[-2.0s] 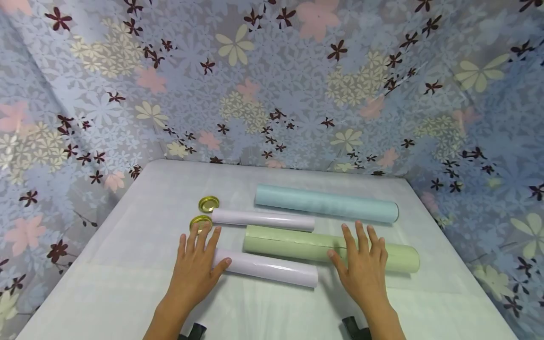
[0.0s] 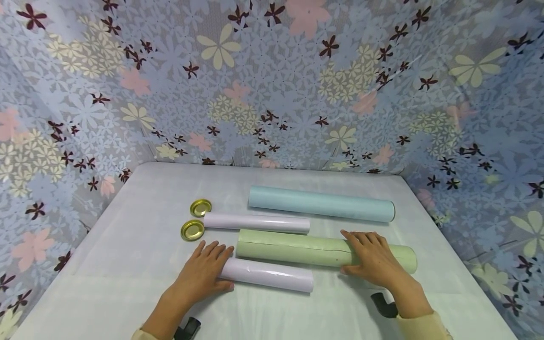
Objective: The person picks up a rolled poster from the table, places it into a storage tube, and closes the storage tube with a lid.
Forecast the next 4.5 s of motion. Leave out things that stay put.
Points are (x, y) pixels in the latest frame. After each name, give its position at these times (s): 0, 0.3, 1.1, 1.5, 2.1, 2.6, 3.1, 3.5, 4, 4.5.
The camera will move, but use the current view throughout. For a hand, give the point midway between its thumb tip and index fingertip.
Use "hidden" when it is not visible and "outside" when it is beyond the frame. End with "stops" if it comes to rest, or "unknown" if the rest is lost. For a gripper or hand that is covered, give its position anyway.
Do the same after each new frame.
light green storage tube: (325, 251) (325, 251) (325, 251) (325, 251) (324, 252) (327, 251) (332, 249) (337, 245) (344, 239) (354, 235)
rolled lilac poster: (252, 271) (252, 271) (252, 271) (252, 271) (250, 272) (246, 271) (240, 269) (234, 264) (228, 259) (220, 252)
left hand: (240, 265) (240, 266) (239, 268) (238, 268) (237, 269) (233, 268) (227, 267) (223, 262) (218, 257) (210, 250)
right hand: (348, 249) (347, 250) (347, 252) (349, 252) (349, 252) (352, 251) (356, 249) (361, 245) (367, 241) (376, 237)

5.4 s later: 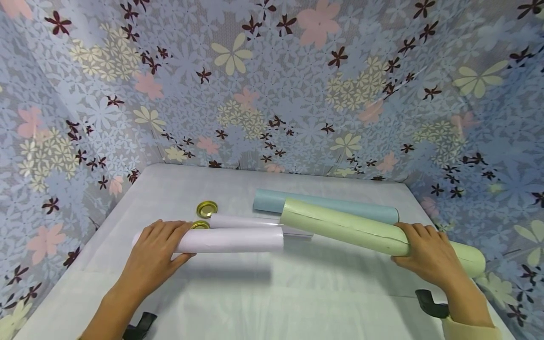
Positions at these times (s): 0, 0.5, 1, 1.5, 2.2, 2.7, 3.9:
light green storage tube: (380, 237) (387, 239) (389, 241) (389, 242) (384, 240) (381, 239) (363, 233)
rolled lilac poster: (207, 241) (196, 237) (190, 233) (187, 231) (199, 228) (209, 226) (237, 226)
left hand: (200, 240) (189, 237) (183, 232) (186, 229) (191, 228) (198, 225) (223, 224)
right hand: (399, 241) (406, 243) (409, 244) (410, 245) (405, 243) (402, 242) (385, 234)

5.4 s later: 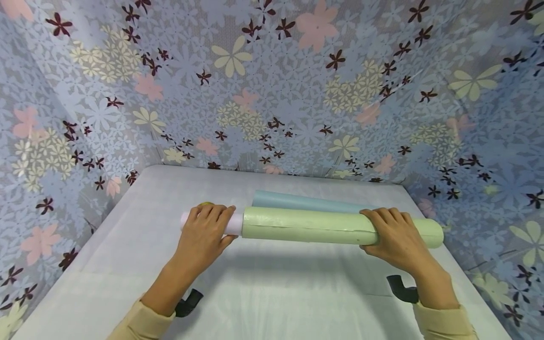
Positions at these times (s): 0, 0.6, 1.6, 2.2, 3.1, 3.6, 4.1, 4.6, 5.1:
left hand: (243, 222) (242, 222) (242, 223) (232, 222) (210, 221) (204, 220) (202, 221) (202, 221) (208, 223)

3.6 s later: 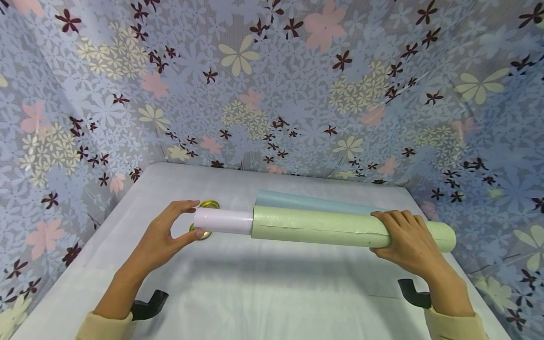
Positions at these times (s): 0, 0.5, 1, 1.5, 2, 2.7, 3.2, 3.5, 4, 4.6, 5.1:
left hand: (209, 218) (207, 219) (207, 219) (213, 221) (224, 222) (237, 223) (246, 224) (250, 224) (255, 226) (258, 227) (251, 222)

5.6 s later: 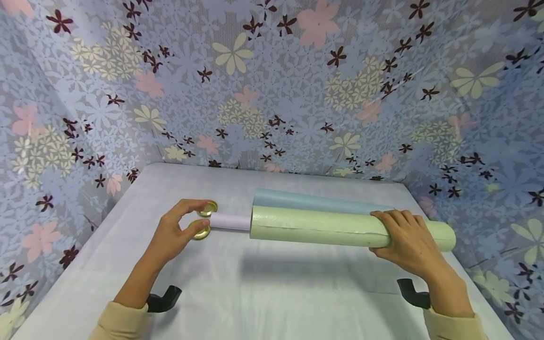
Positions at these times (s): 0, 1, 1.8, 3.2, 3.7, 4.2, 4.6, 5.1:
round gold metal lid: (201, 232) (201, 232) (206, 226) (204, 227) (195, 223) (183, 217) (179, 216) (173, 218)
left hand: (216, 212) (211, 221) (215, 226) (213, 226) (204, 222) (196, 213) (196, 211) (203, 208)

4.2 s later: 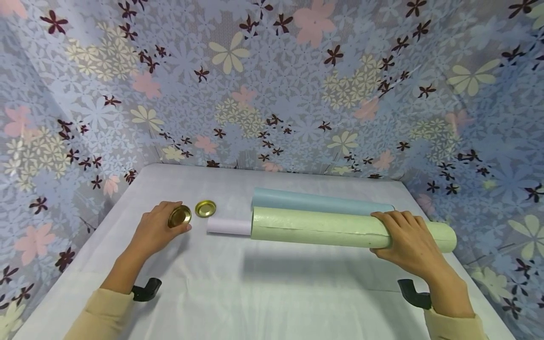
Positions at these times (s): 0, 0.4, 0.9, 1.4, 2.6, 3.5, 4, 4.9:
round gold metal lid: (179, 217) (179, 215) (188, 211) (208, 214) (240, 219) (243, 223) stops
left hand: (195, 213) (195, 211) (201, 208) (218, 212) (248, 217) (250, 217) (251, 217) (255, 218)

